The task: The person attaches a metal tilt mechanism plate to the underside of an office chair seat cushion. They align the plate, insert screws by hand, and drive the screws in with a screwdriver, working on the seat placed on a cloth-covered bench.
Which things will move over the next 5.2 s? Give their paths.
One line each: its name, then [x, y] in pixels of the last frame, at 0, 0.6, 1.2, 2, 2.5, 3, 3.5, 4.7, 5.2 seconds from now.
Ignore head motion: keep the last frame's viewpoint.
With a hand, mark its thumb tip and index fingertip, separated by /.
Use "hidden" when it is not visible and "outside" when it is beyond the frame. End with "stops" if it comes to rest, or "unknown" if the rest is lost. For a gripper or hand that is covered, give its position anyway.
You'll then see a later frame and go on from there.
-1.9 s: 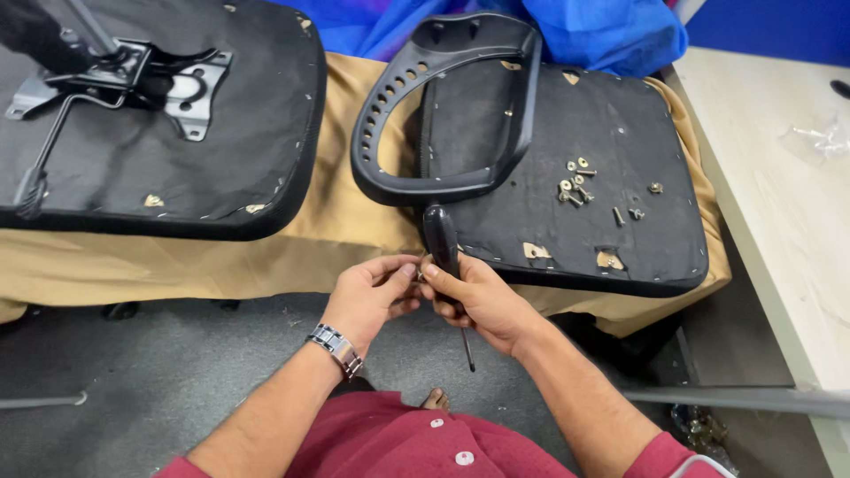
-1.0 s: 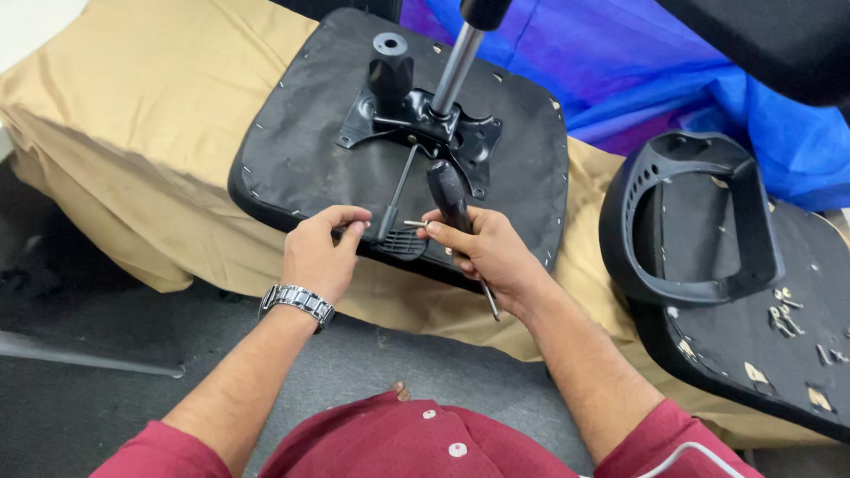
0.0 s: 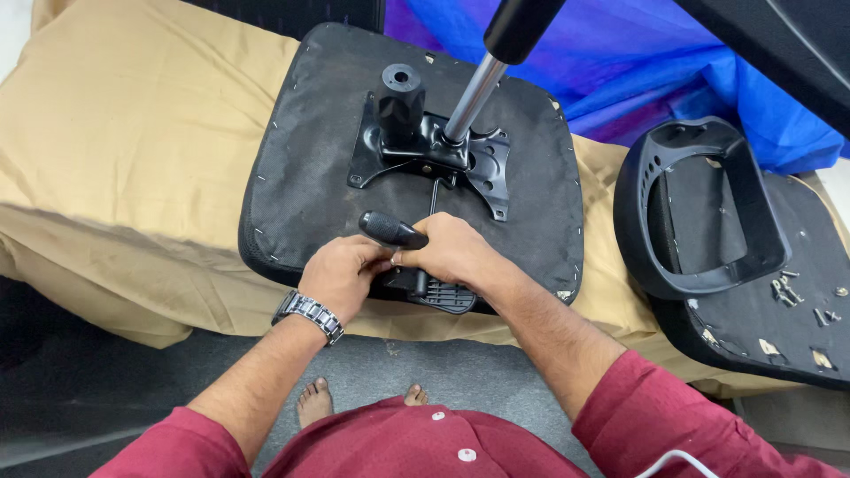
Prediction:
black-handled screwdriver: [401, 235] [398, 240] [445, 154] [446, 198] [438, 204] [424, 208] [428, 216] [432, 203] [432, 201]
small silver screw: [394, 259] [396, 268] [388, 274] [391, 278] [390, 279] hidden hidden hidden hidden
left hand: [386, 260]/[392, 254] [391, 275]/[390, 264] [390, 281]/[389, 266] [389, 285]/[391, 271] [397, 284]/[392, 268] [392, 280]/[394, 261] stops
right hand: [396, 262]/[406, 254] [397, 270]/[410, 260] [436, 172]/[428, 179] [427, 199]/[421, 195] [411, 213]/[416, 198] [404, 241]/[396, 208] [407, 247]/[411, 223] [412, 238]/[415, 209] [411, 236]/[408, 195]

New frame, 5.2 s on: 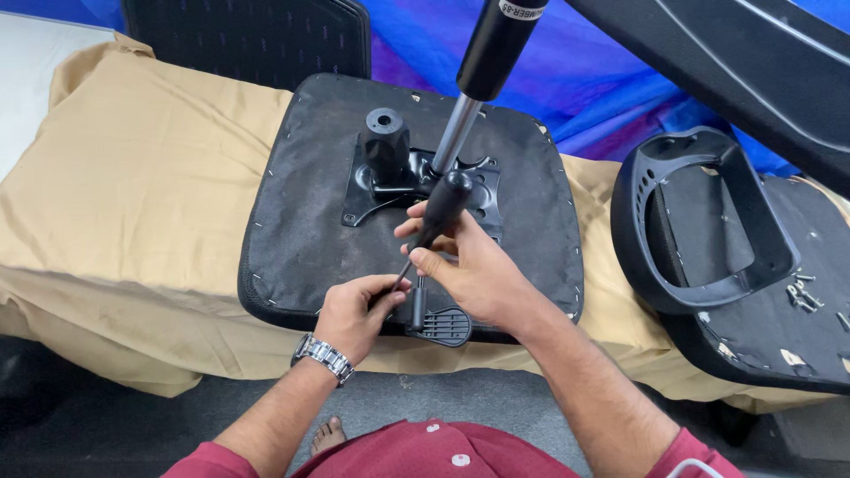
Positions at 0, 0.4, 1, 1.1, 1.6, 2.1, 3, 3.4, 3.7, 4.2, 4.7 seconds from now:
right hand: [413, 255]/[411, 216] [405, 255]/[412, 235] [404, 257]/[411, 236] [400, 258]/[417, 239] [401, 261]/[413, 236] [408, 254]/[407, 224] [405, 261]/[415, 251] [408, 261]/[402, 224] [408, 261]/[399, 231] [407, 257]/[412, 223] [404, 267]/[417, 247]

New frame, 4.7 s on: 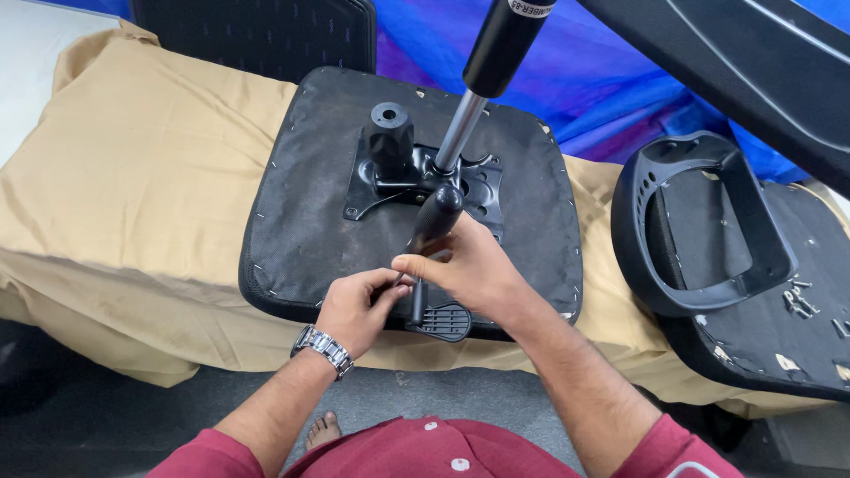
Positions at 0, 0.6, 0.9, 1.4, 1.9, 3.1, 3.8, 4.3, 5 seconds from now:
black-handled screwdriver: [429, 228] [441, 236] [444, 234] [441, 236] [436, 236] [433, 233] [431, 236] [441, 242] [435, 234]
right hand: [407, 262]/[419, 242] [406, 266]/[414, 242] [408, 264]/[413, 243] [409, 263]/[424, 254] [405, 265]/[407, 249] [404, 268]/[411, 252] [407, 273]/[399, 242] [406, 268]/[418, 256] [406, 271]/[398, 251]

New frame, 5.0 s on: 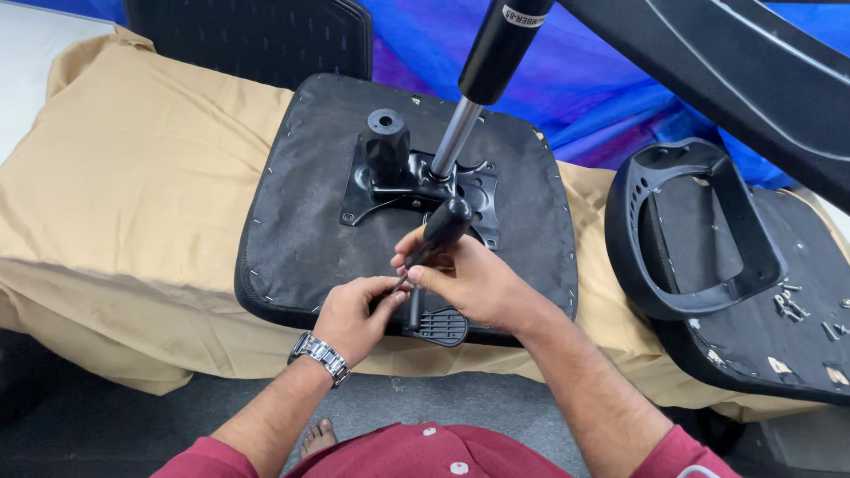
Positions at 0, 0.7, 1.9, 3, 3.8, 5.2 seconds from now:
black-handled screwdriver: [434, 239] [430, 239] [428, 243] [421, 241] [430, 246] [391, 241]
right hand: [406, 276]/[398, 256] [400, 274]/[408, 257] [397, 286]/[403, 273] [396, 283]/[384, 266] [397, 278]/[397, 257] [388, 278]/[392, 257]

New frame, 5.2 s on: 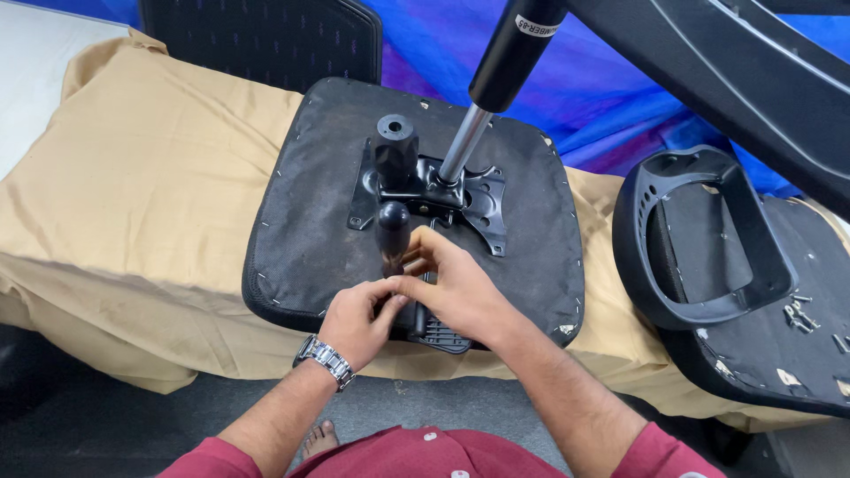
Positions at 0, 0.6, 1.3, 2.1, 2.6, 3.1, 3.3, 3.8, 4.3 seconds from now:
black-handled screwdriver: [393, 244] [414, 240] [429, 244] [418, 241] [433, 238] [410, 239] [404, 236] [429, 243] [419, 238]

